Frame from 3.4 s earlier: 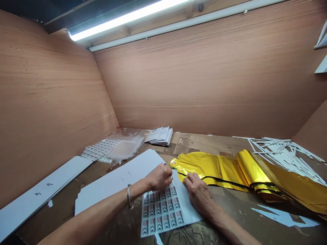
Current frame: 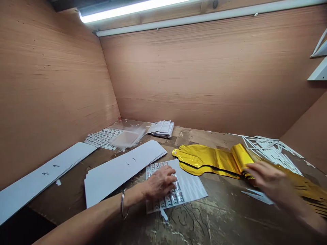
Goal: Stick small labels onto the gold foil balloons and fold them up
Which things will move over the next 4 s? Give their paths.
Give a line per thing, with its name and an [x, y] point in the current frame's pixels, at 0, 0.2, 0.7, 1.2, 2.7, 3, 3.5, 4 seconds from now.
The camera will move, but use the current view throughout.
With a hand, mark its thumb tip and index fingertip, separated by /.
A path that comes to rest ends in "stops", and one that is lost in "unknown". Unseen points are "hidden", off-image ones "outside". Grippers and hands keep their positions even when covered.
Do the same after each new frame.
left hand: [175, 187]/[173, 187] [177, 199]/[177, 191] [174, 208]/[178, 191] [171, 207]/[177, 190] [172, 180]/[170, 175] [172, 155]/[176, 154] [173, 153]/[175, 154] [174, 151]/[177, 149]
right hand: [237, 174]/[235, 172] [200, 176]/[198, 179] [182, 182]/[180, 182] [181, 184]/[179, 183] [182, 157]/[183, 160] [179, 159]/[182, 161] [183, 158]/[179, 159] [185, 150]/[186, 154]

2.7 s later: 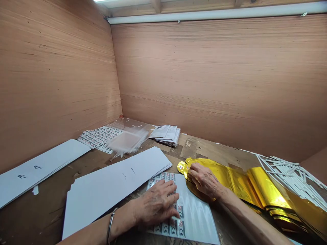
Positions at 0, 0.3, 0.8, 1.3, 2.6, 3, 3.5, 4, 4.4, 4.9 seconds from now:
gold foil balloon: [224, 177] [223, 177] [225, 177] [226, 177] [290, 197] stops
left hand: [180, 210]/[176, 200] [179, 172]/[183, 170] [179, 167]/[181, 168] [181, 166]/[185, 163] [180, 211]/[173, 214] [185, 213]/[183, 215] [182, 210]/[182, 215] [182, 207]/[181, 210] [182, 203]/[182, 205] [188, 169]/[190, 169]
right hand: [191, 175]/[191, 178] [186, 177]/[190, 179] [191, 176]/[186, 175] [195, 167]/[195, 172] [263, 204]/[260, 204] [192, 207]/[189, 209] [193, 211]/[188, 208] [194, 213]/[186, 208] [192, 213]/[188, 209] [199, 176]/[196, 177]

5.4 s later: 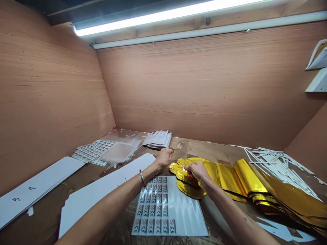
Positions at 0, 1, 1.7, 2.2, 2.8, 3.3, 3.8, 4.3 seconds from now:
gold foil balloon: [215, 174] [213, 172] [214, 172] [213, 173] [211, 172] [213, 173] [249, 162] [266, 183]
left hand: [172, 154]/[172, 159] [175, 184]/[182, 180] [174, 169]/[175, 172] [173, 167]/[179, 168] [140, 191]/[149, 180] [128, 184]/[140, 173] [162, 180]/[168, 175] [166, 204]/[163, 209]
right hand: [185, 167]/[187, 171] [183, 170]/[182, 173] [177, 175]/[179, 175] [182, 166]/[186, 172] [184, 166]/[188, 171] [185, 165]/[188, 170] [264, 154]/[269, 162] unknown

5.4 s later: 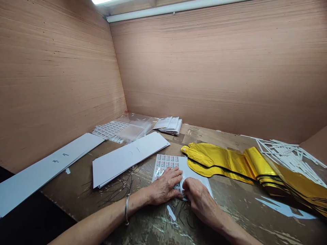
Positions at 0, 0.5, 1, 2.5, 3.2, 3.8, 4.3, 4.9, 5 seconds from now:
gold foil balloon: [222, 158] [223, 155] [221, 156] [224, 154] [275, 167] stops
gold foil balloon: hidden hidden hidden [199, 154] [220, 157] [220, 157] [220, 157] [221, 158] [223, 158]
left hand: [183, 198]/[186, 181] [183, 163]/[183, 161] [181, 156]/[181, 158] [186, 148]/[184, 148] [176, 161]/[177, 162] [178, 177]/[178, 167] stops
right hand: [191, 192]/[187, 193] [194, 146]/[196, 145] [193, 149]/[192, 148] [219, 138]/[218, 144] unknown

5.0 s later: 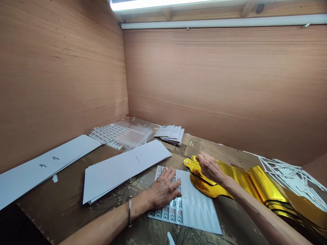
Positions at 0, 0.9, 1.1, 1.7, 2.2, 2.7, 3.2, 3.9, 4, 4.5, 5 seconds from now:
gold foil balloon: [229, 176] [228, 176] [226, 175] [228, 175] [227, 174] [227, 174] [227, 174] [239, 166] [244, 169] [282, 191] [282, 191]
gold foil balloon: hidden hidden hidden hidden hidden hidden hidden [214, 174] [220, 174] [226, 175] [226, 175]
left hand: [180, 194]/[180, 184] [181, 191]/[179, 184] [183, 166]/[181, 171] [189, 160]/[191, 159] [185, 161]/[187, 160] [183, 160]/[184, 159] [191, 154]/[187, 158] [191, 162]/[191, 160] [191, 162]/[191, 160] [180, 170]/[181, 173] [176, 178]/[176, 180]
right hand: [202, 160]/[199, 163] [192, 172]/[196, 175] [193, 172]/[194, 174] [195, 170]/[192, 171] [191, 168]/[193, 170] [195, 164]/[194, 167] [201, 159]/[202, 164] [249, 157]/[246, 158] unknown

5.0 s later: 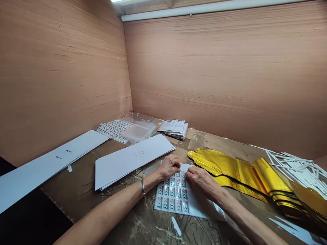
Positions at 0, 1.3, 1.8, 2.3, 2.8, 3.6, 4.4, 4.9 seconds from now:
left hand: [180, 169]/[180, 172] [180, 170]/[180, 172] [180, 169]/[180, 171] [180, 170]/[180, 171] [179, 169]/[180, 171] [180, 169]/[180, 171] [192, 155]/[193, 151] [189, 153]/[188, 150]
right hand: [190, 175]/[190, 181] [196, 168]/[193, 171] [189, 180]/[188, 182] [192, 168]/[191, 171] [208, 158]/[205, 162] [199, 159]/[198, 162] [195, 160]/[197, 163] [199, 157]/[198, 159]

